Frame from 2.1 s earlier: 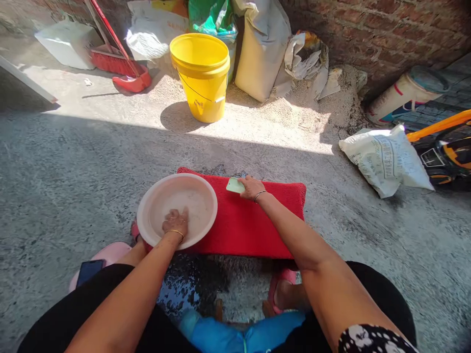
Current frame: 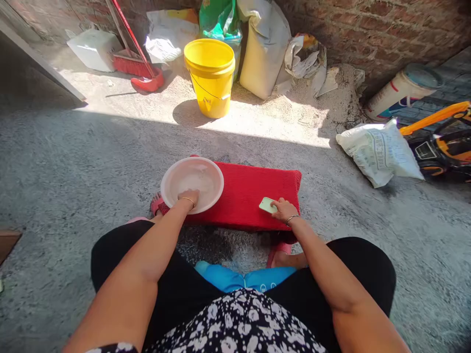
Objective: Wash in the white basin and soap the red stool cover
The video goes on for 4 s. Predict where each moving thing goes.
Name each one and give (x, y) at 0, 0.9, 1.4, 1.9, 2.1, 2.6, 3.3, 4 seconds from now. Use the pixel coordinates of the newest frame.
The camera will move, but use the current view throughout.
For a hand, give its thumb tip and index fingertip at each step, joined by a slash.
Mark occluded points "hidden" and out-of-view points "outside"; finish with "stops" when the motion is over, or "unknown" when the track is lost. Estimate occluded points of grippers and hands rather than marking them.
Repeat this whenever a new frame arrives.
light green scrub brush: (268, 205) (237, 211) (271, 217) (241, 222) (278, 225) (221, 225) (227, 219) (265, 217)
left hand: (198, 196)/(199, 194) (200, 213)/(204, 210) (204, 211)/(206, 209) (215, 217)/(210, 210) (212, 218)/(208, 210) (211, 214)/(211, 208) (208, 215)/(211, 214) (216, 218)/(212, 212)
right hand: (274, 214)/(271, 206) (242, 220)/(240, 212) (277, 225)/(273, 217) (250, 232)/(245, 222) (288, 235)/(282, 223) (228, 234)/(225, 224) (234, 227)/(231, 219) (269, 226)/(268, 218)

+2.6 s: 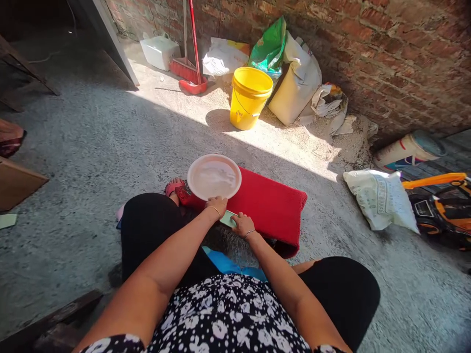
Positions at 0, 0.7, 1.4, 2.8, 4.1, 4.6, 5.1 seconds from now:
light green scrub brush: (229, 219) (236, 214) (269, 223) (278, 230) (248, 216) (272, 228) (238, 211)
right hand: (234, 228)/(232, 219) (241, 223)/(239, 216) (272, 231)/(272, 224) (284, 241)/(281, 230) (251, 224)/(251, 217) (280, 238)/(276, 227) (240, 218)/(240, 211)

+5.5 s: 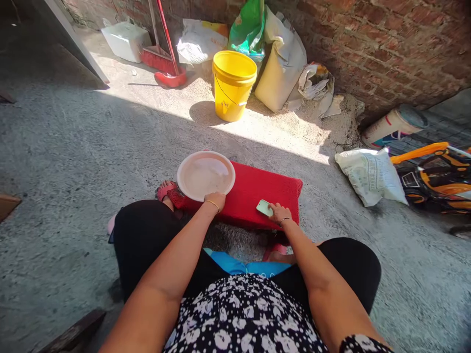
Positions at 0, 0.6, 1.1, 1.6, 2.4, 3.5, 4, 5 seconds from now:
light green scrub brush: (265, 208) (234, 216) (260, 216) (244, 213) (244, 202) (296, 210) (240, 188) (247, 214)
right hand: (271, 217)/(269, 208) (241, 224)/(239, 216) (263, 223)/(265, 217) (250, 222)/(248, 213) (250, 210)/(248, 202) (297, 214)/(299, 210) (243, 195)/(242, 188) (248, 227)/(250, 212)

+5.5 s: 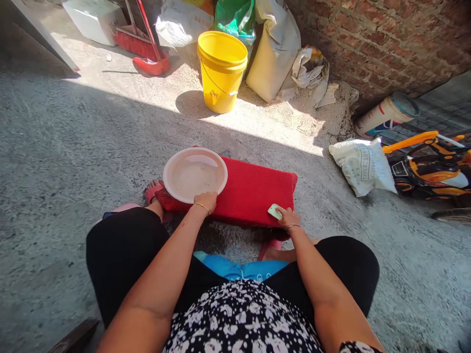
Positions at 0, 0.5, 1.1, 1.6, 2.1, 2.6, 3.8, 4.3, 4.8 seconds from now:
light green scrub brush: (275, 212) (248, 209) (256, 212) (262, 215) (232, 192) (302, 208) (276, 182) (253, 177) (282, 182)
right hand: (279, 219)/(277, 210) (254, 218)/(249, 206) (261, 219)/(258, 211) (266, 223)/(264, 213) (238, 200)/(237, 190) (301, 211)/(302, 206) (275, 189)/(277, 183) (255, 185)/(254, 177) (282, 188)/(285, 183)

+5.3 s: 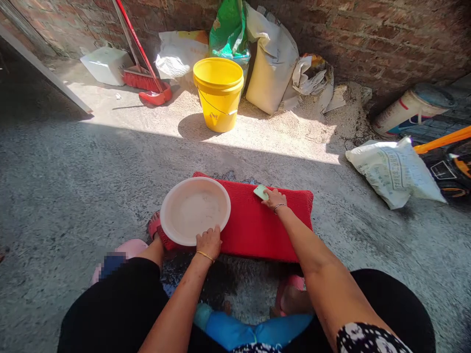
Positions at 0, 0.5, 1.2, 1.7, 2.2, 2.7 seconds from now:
light green scrub brush: (261, 192) (303, 209) (283, 220) (237, 222) (339, 232) (241, 192)
left hand: (220, 241)/(218, 227) (211, 233)/(217, 225) stops
right hand: (263, 202)/(264, 193) (291, 215)/(296, 209) (283, 230)/(285, 218) (244, 232)/(242, 220) (346, 239)/(340, 230) (246, 200)/(244, 192)

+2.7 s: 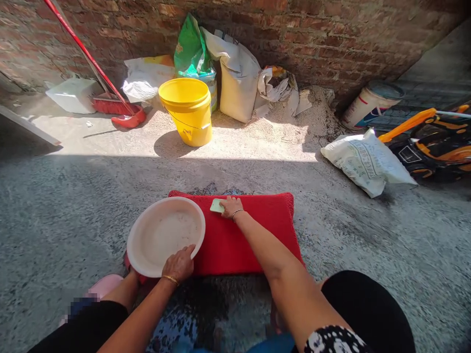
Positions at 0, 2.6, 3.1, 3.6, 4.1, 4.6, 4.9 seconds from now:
light green scrub brush: (218, 206) hidden hidden (209, 281) (279, 269) (202, 275) (260, 261)
left hand: (189, 260)/(194, 247) (205, 254)/(203, 245) (206, 257)/(202, 248) (200, 257)/(199, 254) stops

